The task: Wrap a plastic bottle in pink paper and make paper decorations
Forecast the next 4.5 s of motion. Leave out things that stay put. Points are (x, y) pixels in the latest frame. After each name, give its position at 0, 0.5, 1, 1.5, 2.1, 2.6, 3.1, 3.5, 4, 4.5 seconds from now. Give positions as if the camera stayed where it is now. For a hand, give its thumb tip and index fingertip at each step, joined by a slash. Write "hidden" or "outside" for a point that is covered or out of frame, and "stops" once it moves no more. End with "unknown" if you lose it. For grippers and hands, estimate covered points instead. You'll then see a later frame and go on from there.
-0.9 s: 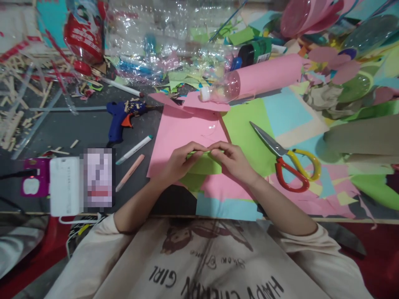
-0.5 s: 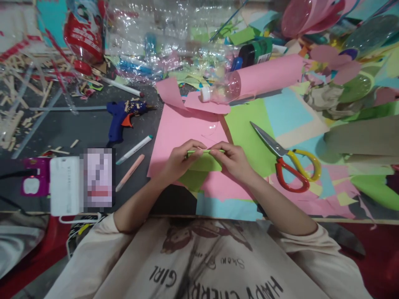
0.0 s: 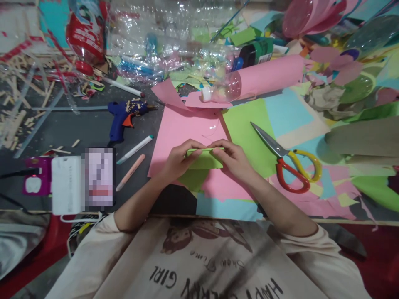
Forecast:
green paper rolled into a thin stick: (205, 159) (205, 158) (204, 158) (204, 155) (205, 154) (202, 153) (198, 151) (203, 157) stops
left hand: (204, 150)/(205, 151) (207, 153)/(207, 149) (207, 154)/(208, 153) (204, 149)/(207, 150) (203, 148)/(205, 149) (204, 151)/(202, 150) (202, 149)/(195, 140) (208, 167)/(208, 137) (208, 175)/(206, 132) (208, 173)/(207, 136)
right hand: (208, 148)/(207, 152) (208, 151)/(206, 156) (207, 151)/(208, 159) (208, 149)/(209, 152) (211, 148)/(210, 153) (211, 148)/(209, 156) (199, 163)/(204, 163) (198, 162)/(201, 163) (200, 161)/(205, 160) (202, 159)/(203, 155)

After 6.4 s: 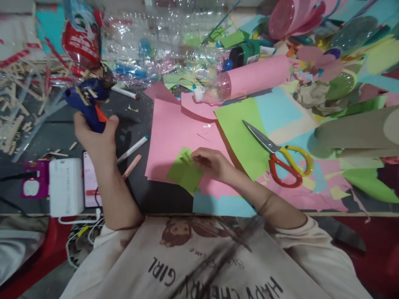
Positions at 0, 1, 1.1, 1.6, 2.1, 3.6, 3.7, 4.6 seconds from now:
green paper rolled into a thin stick: (188, 158) (216, 132) (216, 131) (216, 132) (210, 137) (206, 143) stops
blue hot glue gun: (89, 100) (174, 131) (174, 131) (174, 130) (172, 129) (99, 105) (101, 106) (117, 118)
left hand: (115, 120)/(98, 113) (170, 144)/(164, 126) (170, 144)/(165, 128) (168, 144)/(165, 127) (168, 142)/(164, 126) (162, 123)/(150, 114) unknown
right hand: (192, 164)/(194, 167) (217, 130)/(222, 133) (217, 130)/(222, 133) (215, 130)/(220, 133) (211, 135)/(216, 137) (203, 145)/(209, 145) (204, 145)/(209, 145) (204, 142)/(210, 141)

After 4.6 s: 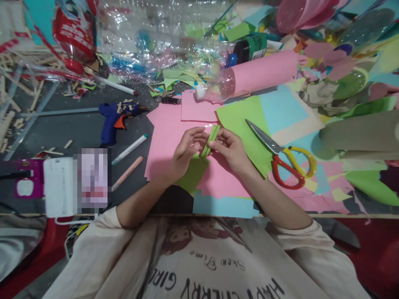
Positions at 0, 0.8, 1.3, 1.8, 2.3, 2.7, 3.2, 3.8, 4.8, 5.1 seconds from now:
green paper rolled into a thin stick: (210, 142) (198, 136) (199, 140) (202, 143) stops
left hand: (201, 144)/(204, 131) (196, 142)/(186, 121) (198, 145)/(190, 119) (202, 146)/(192, 122) (202, 148)/(193, 132) (201, 146)/(197, 144) (201, 146)/(195, 142) (200, 146)/(198, 145) (201, 146)/(193, 120) (201, 146)/(193, 121)
right hand: (206, 143)/(212, 142) (197, 154)/(199, 148) (207, 142)/(211, 128) (201, 145)/(206, 145) (202, 145)/(206, 147) (206, 144)/(208, 146) (205, 143)/(206, 147) (206, 147)/(204, 139) (210, 146)/(206, 140) (210, 146)/(206, 143)

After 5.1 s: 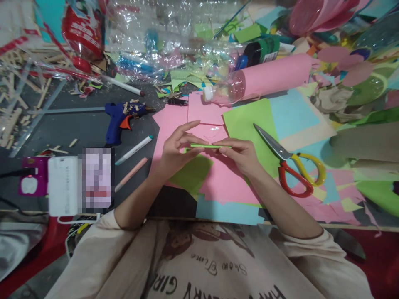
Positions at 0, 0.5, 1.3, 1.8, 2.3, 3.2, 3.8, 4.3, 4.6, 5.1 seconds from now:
green paper rolled into a thin stick: (211, 147) (211, 150) (214, 142) (215, 138) (214, 140) (209, 141) (215, 133) (208, 140) stops
small green paper square: (192, 175) (192, 175) (192, 175) (192, 175) (192, 175) (192, 175) (192, 175) (192, 175) (191, 175) (212, 162)
left hand: (208, 150)/(200, 123) (208, 152)/(203, 125) (202, 145)/(193, 123) (190, 132)/(184, 120) (189, 132)/(185, 122) (200, 142)/(201, 142) (184, 126)/(179, 127) (185, 127)/(181, 125) (188, 129)/(185, 123) (187, 129)/(188, 121)
right hand: (218, 150)/(214, 146) (215, 156)/(210, 150) (221, 144)/(221, 141) (224, 140)/(225, 138) (223, 142)/(222, 139) (222, 142)/(225, 142) (226, 137)/(229, 137) (209, 155)/(211, 150) (201, 171)/(205, 163) (217, 147)/(221, 145)

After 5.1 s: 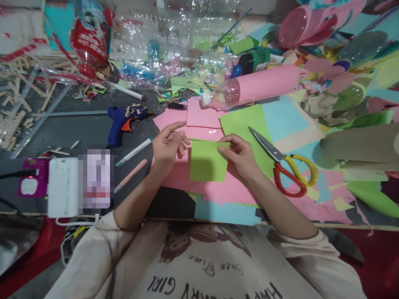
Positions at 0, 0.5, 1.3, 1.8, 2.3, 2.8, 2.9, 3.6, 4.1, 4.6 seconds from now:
left hand: (186, 132)/(187, 124) (204, 147)/(208, 143) (207, 153)/(207, 144) (206, 150)/(208, 150) (209, 154)/(209, 151) (207, 151)/(208, 151) (206, 150)/(208, 148) (206, 148)/(208, 146) (208, 151)/(209, 150) (208, 153)/(210, 149)
right hand: (215, 149)/(218, 147) (215, 146)/(213, 146) (210, 150)/(206, 146) (212, 151)/(210, 149) (209, 153)/(208, 152) (212, 152)/(211, 151) (213, 151)/(212, 149) (212, 151)/(211, 147) (210, 151)/(209, 152) (211, 151)/(210, 151)

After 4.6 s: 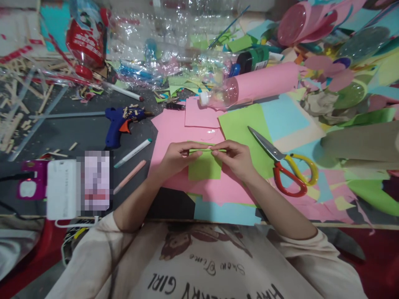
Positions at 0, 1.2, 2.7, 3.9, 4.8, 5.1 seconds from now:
left hand: (207, 154)/(209, 149) (203, 146)/(203, 144) (203, 149)/(204, 150) (202, 148)/(202, 146) (206, 152)/(205, 148) (207, 152)/(210, 152)
right hand: (209, 152)/(209, 152) (214, 147)/(215, 145) (211, 152)/(213, 148) (213, 151)/(213, 147) (207, 151)/(208, 157) (206, 152)/(207, 156)

